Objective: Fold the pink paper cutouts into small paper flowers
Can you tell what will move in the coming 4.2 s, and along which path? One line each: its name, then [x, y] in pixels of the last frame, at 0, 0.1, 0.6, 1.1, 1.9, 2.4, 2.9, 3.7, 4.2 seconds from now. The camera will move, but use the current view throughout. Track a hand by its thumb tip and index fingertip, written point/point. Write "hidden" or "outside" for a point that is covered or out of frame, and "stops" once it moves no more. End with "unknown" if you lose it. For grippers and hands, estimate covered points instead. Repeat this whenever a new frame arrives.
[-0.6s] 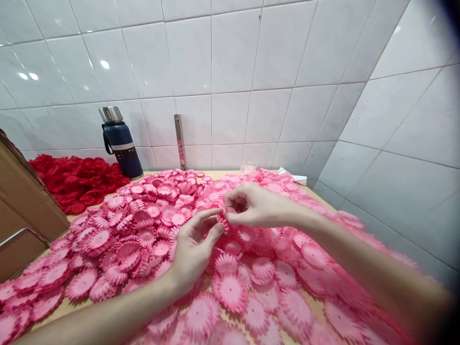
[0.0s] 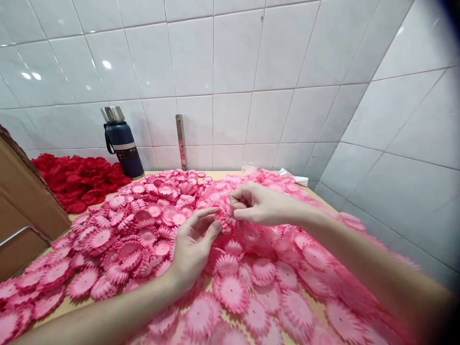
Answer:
right hand: [240, 215]/[251, 208] [241, 214]/[249, 207] [229, 218]/[234, 223] [235, 221]/[244, 218] [230, 218]/[230, 212] [230, 220]/[230, 211] [229, 221]/[230, 212] [233, 216]/[236, 219] [233, 220]/[244, 220]

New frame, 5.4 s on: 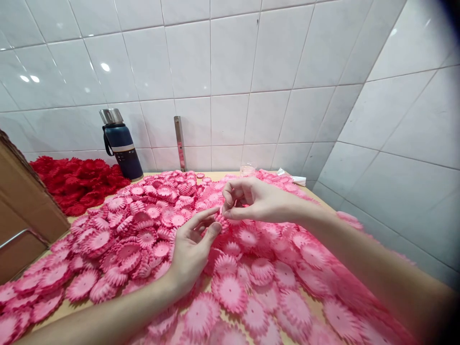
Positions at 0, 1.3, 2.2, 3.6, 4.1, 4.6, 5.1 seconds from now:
left hand: [221, 222]/[219, 209] [220, 221]/[220, 210] [224, 224]/[225, 227] [216, 219]/[218, 226] [218, 221]/[220, 224] [222, 224]/[225, 219] [222, 225]/[225, 227]
right hand: [229, 217]/[232, 208] [225, 231]/[233, 210] [227, 227]/[231, 217] [233, 217]/[243, 219] [226, 209]/[236, 199] [223, 213]/[229, 218] [221, 220]/[229, 226]

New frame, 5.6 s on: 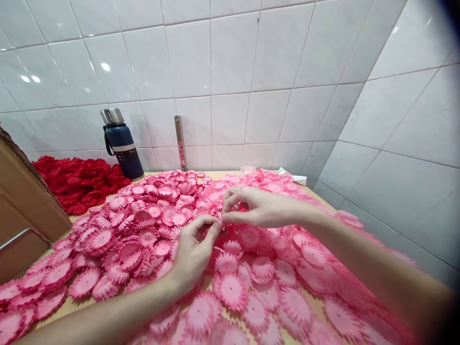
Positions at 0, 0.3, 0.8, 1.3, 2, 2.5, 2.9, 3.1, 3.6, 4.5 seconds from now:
right hand: [223, 219]/[228, 224] [223, 218]/[231, 225] [223, 220]/[230, 223] [228, 220]/[235, 226] [239, 211]/[230, 211] [231, 216]/[227, 215] [228, 222]/[226, 220] [237, 208]/[234, 210] [229, 216]/[232, 208] [235, 214]/[244, 213]

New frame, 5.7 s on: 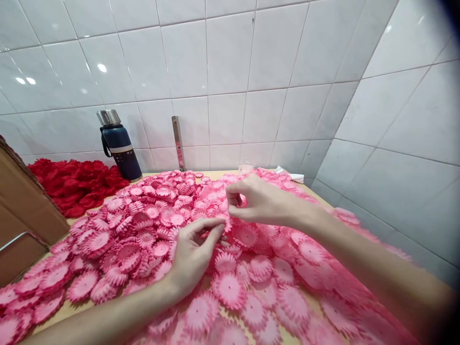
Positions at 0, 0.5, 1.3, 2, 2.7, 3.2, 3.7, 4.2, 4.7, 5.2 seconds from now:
stack of pink paper flower cutouts: [224, 223] [218, 220] [218, 215] [219, 218] [215, 217] [211, 220] [215, 215] [218, 215] [217, 222] [217, 223]
left hand: [224, 227]/[227, 223] [221, 222]/[215, 205] [221, 222]/[217, 209] [218, 219]/[219, 216] [221, 220]/[218, 217] [212, 215]/[212, 213] [219, 220]/[214, 210] [220, 221]/[217, 212] [218, 224]/[217, 218] [219, 224]/[216, 218]
right hand: [235, 206]/[241, 213] [236, 185]/[241, 178] [230, 218]/[224, 222] [241, 204]/[239, 207] [223, 220]/[240, 216] [230, 206]/[239, 200] [223, 220]/[221, 217] [234, 213]/[229, 211] [222, 220]/[229, 217] [218, 226]/[235, 219]

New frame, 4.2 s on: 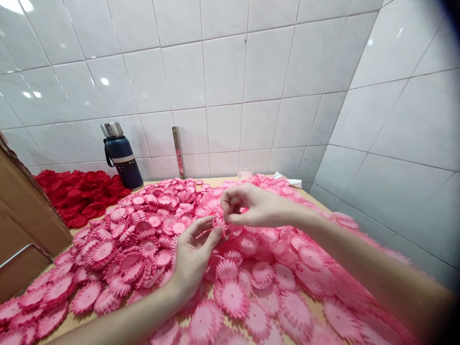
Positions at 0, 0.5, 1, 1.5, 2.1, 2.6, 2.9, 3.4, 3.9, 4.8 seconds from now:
left hand: [222, 228]/[218, 219] [220, 231]/[219, 226] [221, 231]/[218, 226] [221, 229]/[221, 224] [218, 226]/[213, 224] [218, 228]/[216, 226] [216, 225]/[213, 224] [219, 227]/[212, 227] [221, 229]/[214, 236] [218, 230]/[219, 213]
right hand: [235, 221]/[230, 218] [223, 227]/[230, 224] [220, 233]/[236, 226] [227, 229]/[242, 228] [229, 216]/[240, 212] [228, 218]/[244, 212] [229, 219]/[243, 209] [222, 223]/[235, 227] [226, 213]/[232, 215] [229, 224]/[223, 223]

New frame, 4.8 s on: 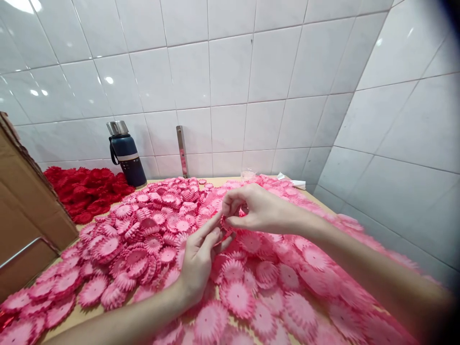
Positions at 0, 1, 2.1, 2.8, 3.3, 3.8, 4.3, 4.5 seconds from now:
left hand: [223, 228]/[223, 212] [230, 231]/[230, 233] [231, 232]/[231, 235] [232, 232]/[232, 235] [222, 227]/[222, 235] [228, 230]/[225, 234] stops
right hand: [234, 222]/[228, 222] [233, 230]/[237, 218] [235, 230]/[237, 222] [238, 228]/[240, 222] [242, 216]/[245, 210] [232, 229]/[242, 223] [232, 238]/[236, 220] [233, 231]/[231, 215]

